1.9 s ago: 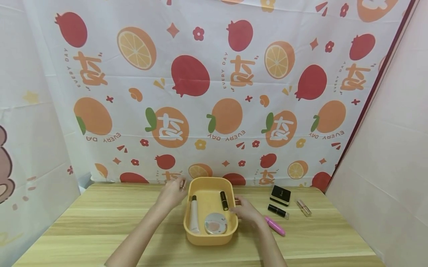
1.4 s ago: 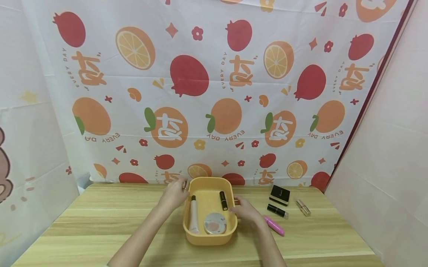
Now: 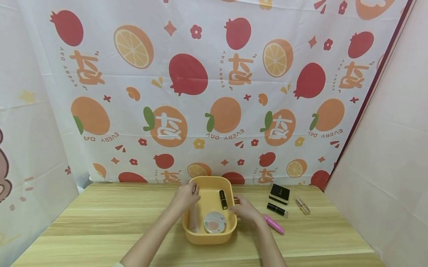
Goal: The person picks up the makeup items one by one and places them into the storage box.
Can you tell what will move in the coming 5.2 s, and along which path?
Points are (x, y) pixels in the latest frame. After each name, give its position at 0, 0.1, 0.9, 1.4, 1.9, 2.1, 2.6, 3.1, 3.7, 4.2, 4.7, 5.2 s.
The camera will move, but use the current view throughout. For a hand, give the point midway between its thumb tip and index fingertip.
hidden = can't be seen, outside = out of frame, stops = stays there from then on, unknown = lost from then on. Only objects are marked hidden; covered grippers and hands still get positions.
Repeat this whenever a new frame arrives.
rose-gold lipstick: (195, 189) (195, 190) (202, 208) stops
left hand: (185, 194) (186, 195) (188, 193) (187, 189) (176, 186) (174, 189) (176, 196) stops

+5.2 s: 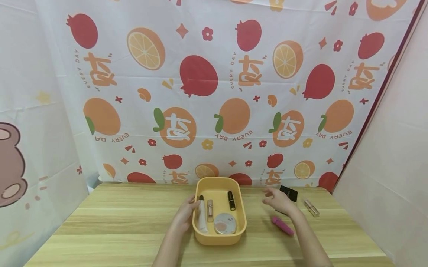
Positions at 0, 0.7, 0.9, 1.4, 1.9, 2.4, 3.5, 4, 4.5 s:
bright pink makeup tube: (282, 226) (282, 226) (282, 226) (283, 228) (283, 226) (281, 225) (266, 215) (263, 214) (260, 213)
right hand: (251, 197) (261, 214) (261, 217) (265, 221) (269, 226) (268, 224) (251, 215) (248, 214) (245, 213)

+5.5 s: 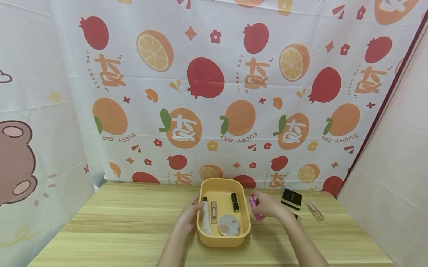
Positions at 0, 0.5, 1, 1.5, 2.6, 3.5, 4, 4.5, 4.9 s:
bright pink makeup tube: (255, 208) (250, 205) (247, 202) (243, 197) (237, 194) (233, 196) (228, 203) (219, 205) (219, 205)
right hand: (239, 206) (234, 203) (230, 200) (226, 196) (221, 192) (218, 196) (218, 194) (219, 194) (222, 194)

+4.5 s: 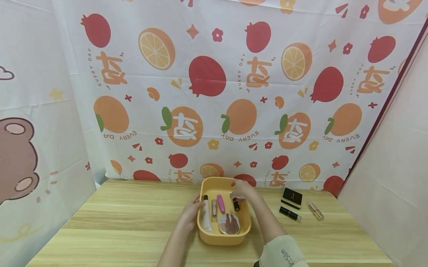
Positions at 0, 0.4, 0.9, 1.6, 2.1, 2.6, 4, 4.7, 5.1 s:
right hand: (220, 193) (222, 193) (229, 191) (242, 190) (247, 194) (254, 198) (274, 208) unknown

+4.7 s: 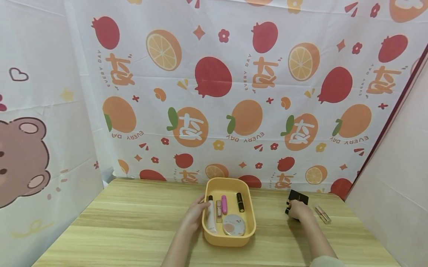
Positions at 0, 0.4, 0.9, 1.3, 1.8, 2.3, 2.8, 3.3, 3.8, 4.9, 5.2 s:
black makeup tube with clear end: hidden hidden (293, 216) (291, 216) (288, 214) (287, 215) (286, 216) (282, 214) (279, 212) stops

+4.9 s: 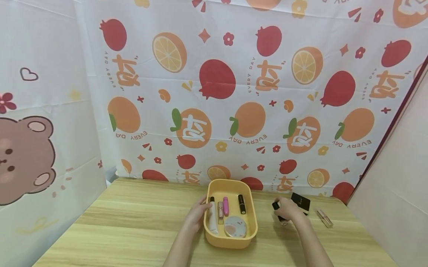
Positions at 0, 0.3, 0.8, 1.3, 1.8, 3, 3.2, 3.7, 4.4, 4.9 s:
black makeup tube with clear end: (280, 213) (278, 212) (276, 209) (273, 208) (271, 207) (262, 204) (260, 204) (258, 202) (255, 199) (253, 197)
right hand: (264, 208) (264, 207) (261, 205) (258, 203) (256, 202) (246, 200) (244, 199) (241, 197) (238, 195) (235, 193)

